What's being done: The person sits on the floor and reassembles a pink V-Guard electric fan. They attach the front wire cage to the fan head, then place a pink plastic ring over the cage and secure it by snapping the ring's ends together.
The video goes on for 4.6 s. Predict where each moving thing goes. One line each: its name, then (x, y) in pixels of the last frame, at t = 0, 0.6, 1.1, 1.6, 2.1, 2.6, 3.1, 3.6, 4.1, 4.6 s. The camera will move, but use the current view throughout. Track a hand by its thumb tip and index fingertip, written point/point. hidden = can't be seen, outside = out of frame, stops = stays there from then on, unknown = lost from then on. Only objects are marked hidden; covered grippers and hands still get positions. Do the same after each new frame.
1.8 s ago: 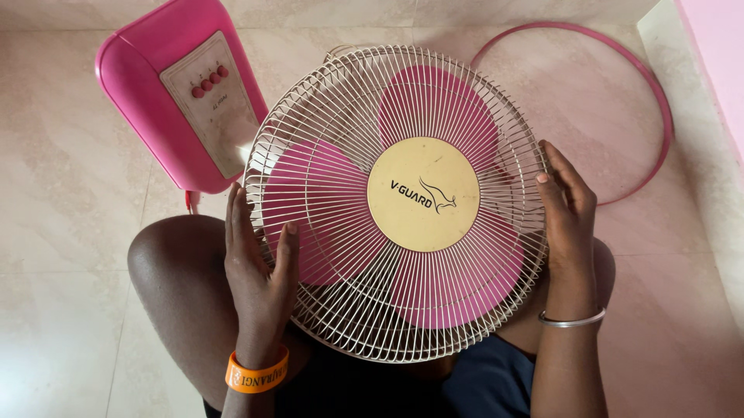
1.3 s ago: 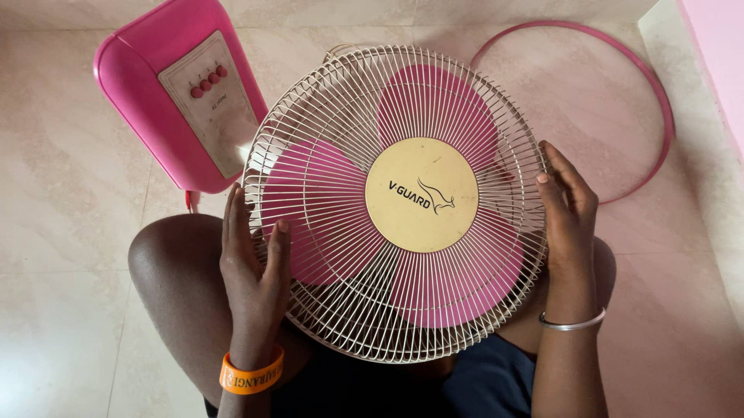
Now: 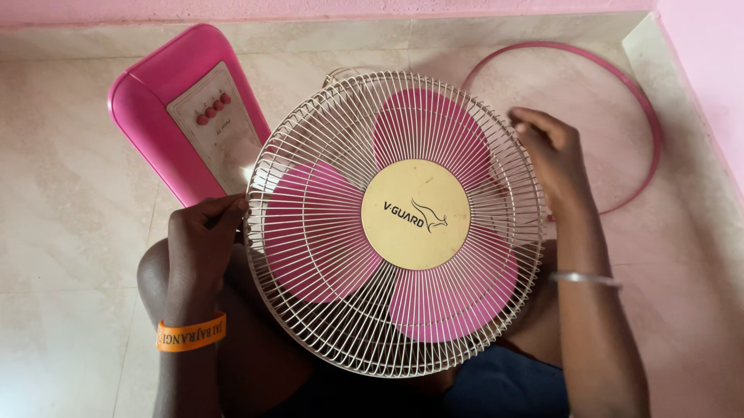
left hand: (244, 203)/(251, 195) (249, 201)/(254, 192) (249, 200)/(256, 191) (252, 200)/(252, 184) (251, 201)/(251, 184) (249, 200)/(247, 184) (259, 173)/(257, 156) (317, 160)/(288, 123) (316, 160)/(281, 122) (316, 157)/(280, 123)
right hand: (518, 129)/(514, 114) (462, 90)/(453, 85) (456, 85)/(447, 82) (456, 85)/(448, 81) (461, 87)/(452, 80) (525, 174)/(529, 133) (522, 180)/(523, 146) (524, 175)/(521, 150) (520, 168)/(521, 142) (517, 162)/(518, 142)

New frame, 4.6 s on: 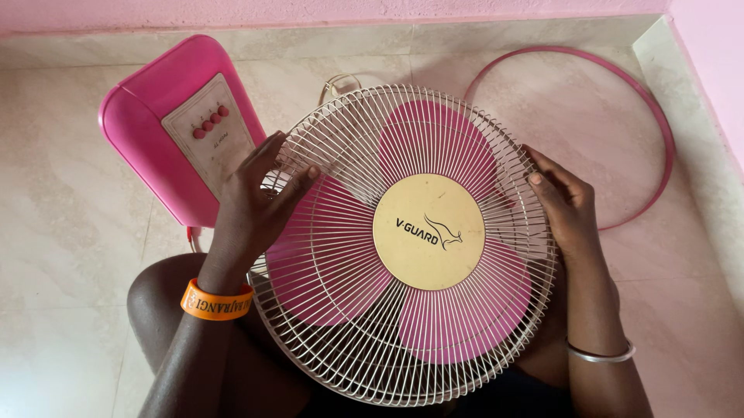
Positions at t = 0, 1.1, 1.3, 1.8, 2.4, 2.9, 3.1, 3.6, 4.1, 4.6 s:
white wire front cage with V-Guard badge: (418, 239) (418, 240) (419, 241) (416, 243) (418, 236) (412, 241) (412, 240) (419, 233) (415, 213) (419, 220)
pink electric table fan: (352, 222) (352, 219) (355, 222) (351, 226) (353, 222) (344, 219) (345, 219) (352, 219) (346, 203) (344, 208)
left hand: (318, 176)/(277, 137) (318, 172)/(283, 133) (320, 171)/(288, 131) (313, 169)/(281, 131) (269, 172)/(278, 144) (242, 263)/(275, 245) (242, 267)/(271, 245) (244, 253)/(260, 220) (236, 256)/(258, 217) (251, 291)/(281, 263)
right hand: (530, 176)/(529, 152) (537, 180)/(539, 155) (549, 191)/(549, 167) (558, 248)/(554, 226) (562, 237)/(555, 214) (555, 230)/(546, 206) (555, 232)/(547, 209) (563, 235)/(557, 213) (563, 214)/(559, 192) (564, 212)/(559, 191)

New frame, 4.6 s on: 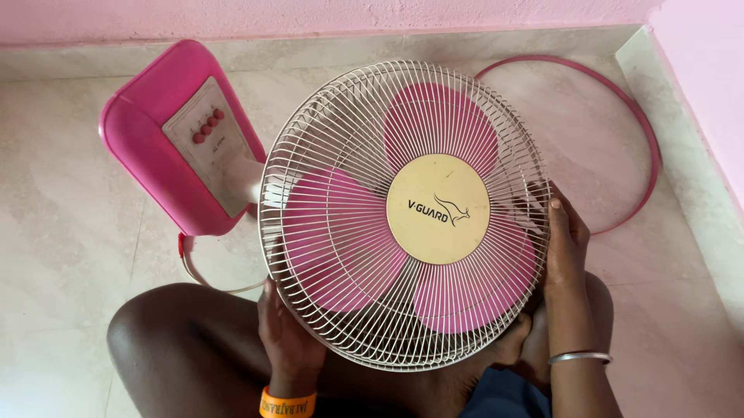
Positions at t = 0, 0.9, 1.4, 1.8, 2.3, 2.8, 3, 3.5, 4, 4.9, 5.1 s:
pink electric table fan: (351, 202) (355, 196) (360, 207) (346, 199) (364, 202) (366, 197) (368, 198) (368, 196) (367, 193) (366, 200) (368, 200)
left hand: (264, 281)/(291, 256) (278, 289)/(311, 255) (269, 289)/(294, 259) (270, 291)/(296, 261) (277, 291)/(315, 263) (272, 291)/(311, 256) (279, 289)/(268, 247) (266, 282)/(264, 242) stops
right hand: (555, 201)/(549, 184) (560, 198)/(550, 181) (542, 130)/(519, 123) (531, 131)/(516, 121) (536, 154)/(529, 121) (531, 147)/(522, 125) (534, 150)/(523, 129) (534, 150)/(521, 134) (535, 153)/(528, 134) (547, 162)/(537, 144) (553, 165)/(539, 143)

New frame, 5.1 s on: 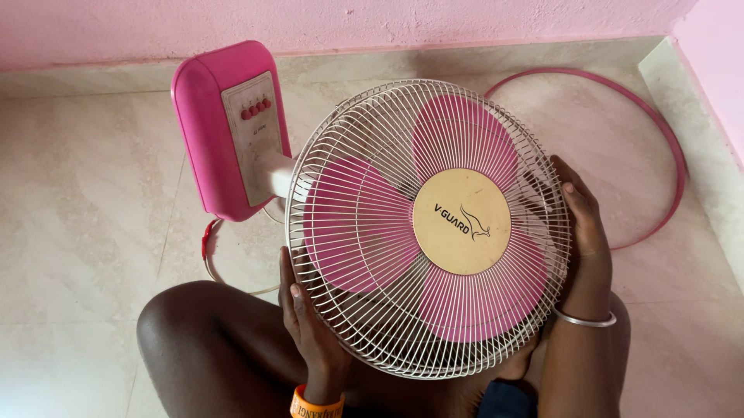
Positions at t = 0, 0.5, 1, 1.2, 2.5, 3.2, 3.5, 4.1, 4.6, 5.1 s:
left hand: (290, 282)/(286, 247) (293, 281)/(288, 246) (293, 281)/(289, 248) (293, 279)/(289, 247) (290, 276)/(319, 250) stops
right hand: (566, 180)/(552, 160) (565, 180)/(546, 160) (563, 180)/(548, 160) (563, 181)/(550, 165) (560, 176)/(552, 159) (557, 171)/(547, 156) (555, 168)/(545, 156) (567, 169)/(547, 165) (571, 180)/(549, 165) (567, 179)/(545, 161)

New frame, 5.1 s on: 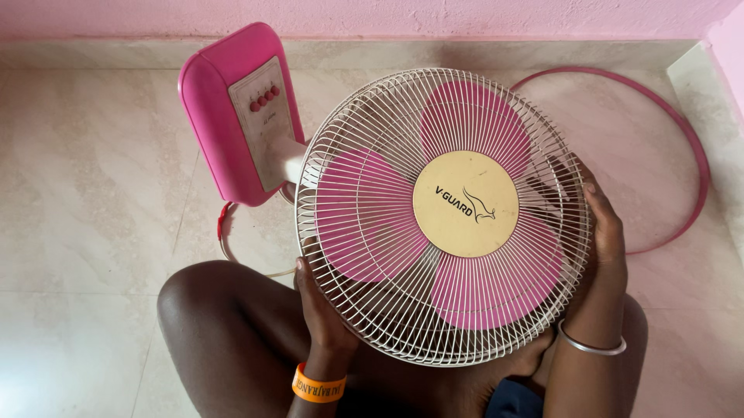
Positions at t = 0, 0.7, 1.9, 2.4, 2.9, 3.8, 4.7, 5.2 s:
left hand: (299, 258)/(328, 234) (297, 262)/(293, 229) (293, 267)/(324, 244) (311, 277)/(326, 251) (314, 273)/(348, 249) (325, 290)/(350, 262) (314, 295)/(307, 261) (301, 285)/(312, 259)

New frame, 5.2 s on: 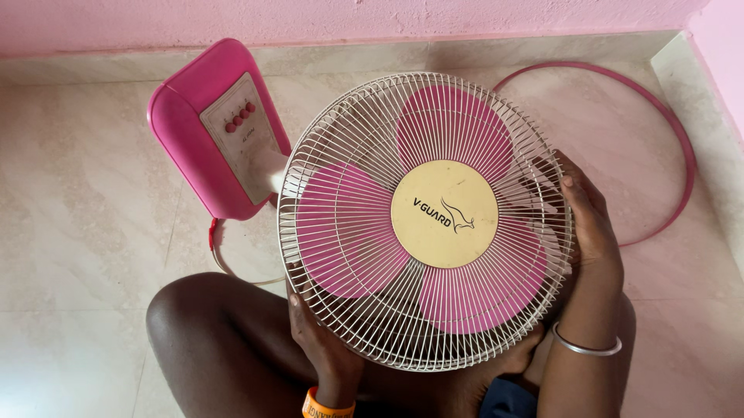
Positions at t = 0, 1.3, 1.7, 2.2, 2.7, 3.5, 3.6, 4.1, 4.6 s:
left hand: (290, 295)/(301, 266) (287, 292)/(315, 262) (288, 285)/(316, 256) (287, 286)/(315, 257) (287, 286)/(315, 256) (288, 282)/(316, 255) (288, 282)/(316, 254) (285, 281)/(309, 258) (287, 283)/(312, 259)
right hand: (564, 175)/(557, 160) (566, 172)/(555, 162) (580, 172)/(553, 166) (573, 177)/(551, 167) (569, 171)/(549, 168) (570, 177)/(548, 175) (569, 176)/(546, 173) (598, 195)/(588, 190) (606, 221)/(606, 224)

